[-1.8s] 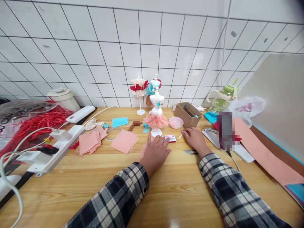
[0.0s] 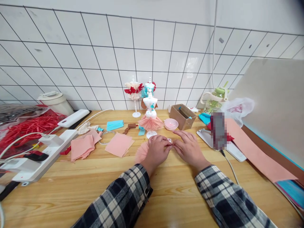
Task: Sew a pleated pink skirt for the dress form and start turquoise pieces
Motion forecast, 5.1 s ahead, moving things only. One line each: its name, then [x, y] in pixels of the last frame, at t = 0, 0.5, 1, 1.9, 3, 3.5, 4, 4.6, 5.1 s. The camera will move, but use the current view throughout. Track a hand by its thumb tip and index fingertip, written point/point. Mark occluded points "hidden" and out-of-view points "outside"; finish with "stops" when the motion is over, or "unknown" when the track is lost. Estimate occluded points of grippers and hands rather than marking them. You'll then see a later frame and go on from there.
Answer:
left hand: [172, 147]/[172, 146] [171, 146]/[172, 147] [171, 148]/[172, 151] [167, 147]/[169, 142] [146, 162]/[147, 173] [149, 164]/[153, 158] [146, 162]/[148, 164] [149, 163]/[152, 165] [151, 173]/[154, 167]
right hand: [174, 145]/[173, 145] [173, 146]/[172, 147] [173, 148]/[172, 150] [168, 145]/[177, 125] [157, 172]/[147, 162] [162, 163]/[152, 154] [156, 166]/[149, 158] [155, 167]/[151, 162] [157, 161]/[156, 162]

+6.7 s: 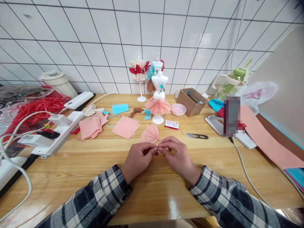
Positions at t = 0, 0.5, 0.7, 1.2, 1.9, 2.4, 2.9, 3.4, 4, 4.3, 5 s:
left hand: [157, 149]/[159, 152] [155, 150]/[161, 152] [156, 150]/[161, 153] [156, 151]/[158, 156] [157, 150]/[160, 151] [156, 147]/[157, 150] [155, 148]/[157, 152] [154, 145]/[157, 146] [154, 146]/[157, 147] [156, 148]/[159, 148] [156, 144]/[156, 138]
right hand: [159, 149]/[157, 148] [160, 150]/[156, 149] [160, 150]/[156, 148] [160, 149]/[159, 150] [169, 137]/[171, 139] [201, 97]/[199, 96] [198, 98]/[200, 95] [163, 139]/[159, 138] [157, 144]/[156, 143] [158, 145]/[157, 144] [164, 139]/[159, 139]

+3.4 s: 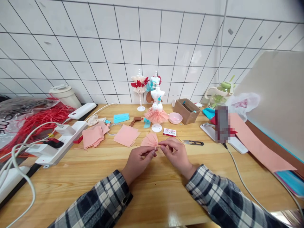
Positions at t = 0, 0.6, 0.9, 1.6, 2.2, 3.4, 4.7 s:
pleated pink fan-shaped piece: [150, 140] [150, 140] [150, 140] [153, 138] [152, 141] [154, 137] [161, 157]
left hand: [154, 152]/[157, 153] [154, 152]/[157, 153] [156, 154]/[159, 155] [156, 151]/[156, 145] [156, 151]/[155, 144] [153, 145]/[157, 145] [157, 148]/[157, 150]
right hand: [162, 146]/[159, 144] [157, 150]/[156, 150] [158, 152]/[157, 151] [163, 146]/[159, 146] [162, 146]/[158, 148] [160, 147]/[160, 147] [160, 148]/[159, 147]

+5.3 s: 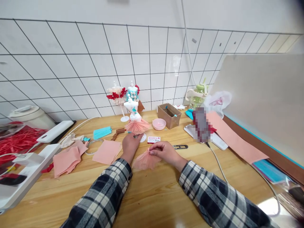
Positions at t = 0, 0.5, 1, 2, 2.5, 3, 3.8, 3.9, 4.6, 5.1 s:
white dress form with pink skirt: [136, 120] [136, 131] [136, 133] [135, 134] [137, 134] [133, 134] [135, 135] [136, 138] [141, 139] [138, 136]
pleated pink fan-shaped piece: [147, 161] [138, 140] [136, 142] [134, 143] [139, 141] [139, 142] [139, 148] [139, 150] [136, 148] [134, 145]
left hand: [142, 134]/[138, 136] [140, 145]/[139, 141] [141, 149]/[141, 144] [142, 147]/[142, 140] [141, 148]/[142, 146] [139, 144]/[138, 140] [132, 156]/[134, 159] [133, 158]/[135, 161] [137, 159]/[139, 160] [132, 157]/[133, 161]
right hand: [149, 153]/[149, 151] [143, 132]/[143, 132] [141, 136]/[142, 136] [143, 135]/[143, 136] [141, 146]/[150, 136] [138, 148]/[152, 129] [161, 135]/[160, 128] [159, 136]/[157, 132] [144, 148]/[150, 149] [150, 148]/[147, 148]

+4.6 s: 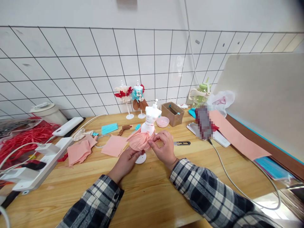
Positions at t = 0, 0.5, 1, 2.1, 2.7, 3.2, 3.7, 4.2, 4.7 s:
white dress form with pink skirt: [147, 132] [144, 130] [147, 132] [155, 137] [155, 137] [150, 134] [144, 148] hidden hidden
pleated pink fan-shaped piece: [142, 142] [139, 140] [141, 141] [146, 142] [147, 142] [142, 139] [134, 141] hidden hidden
left hand: [142, 152]/[144, 154] [137, 151]/[138, 155] [138, 152]/[139, 156] [136, 151]/[137, 151] [137, 151]/[137, 152] [130, 147]/[131, 146] [124, 147]/[126, 147] unknown
right hand: [149, 141]/[154, 143] [155, 142]/[151, 141] [149, 141]/[149, 143] [153, 147]/[152, 138] [154, 144]/[152, 138] [162, 147]/[161, 135] [177, 134]/[178, 128] [160, 138]/[161, 129] [156, 139]/[156, 139]

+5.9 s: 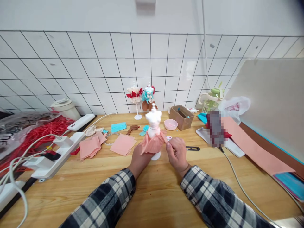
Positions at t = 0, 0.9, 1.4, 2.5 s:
stack of turquoise rectangles: [119, 127] [119, 127] [119, 126] [144, 164]
right hand: [168, 144]/[170, 153] [161, 149]/[163, 154] [149, 154]/[154, 158] [149, 168]/[148, 155]

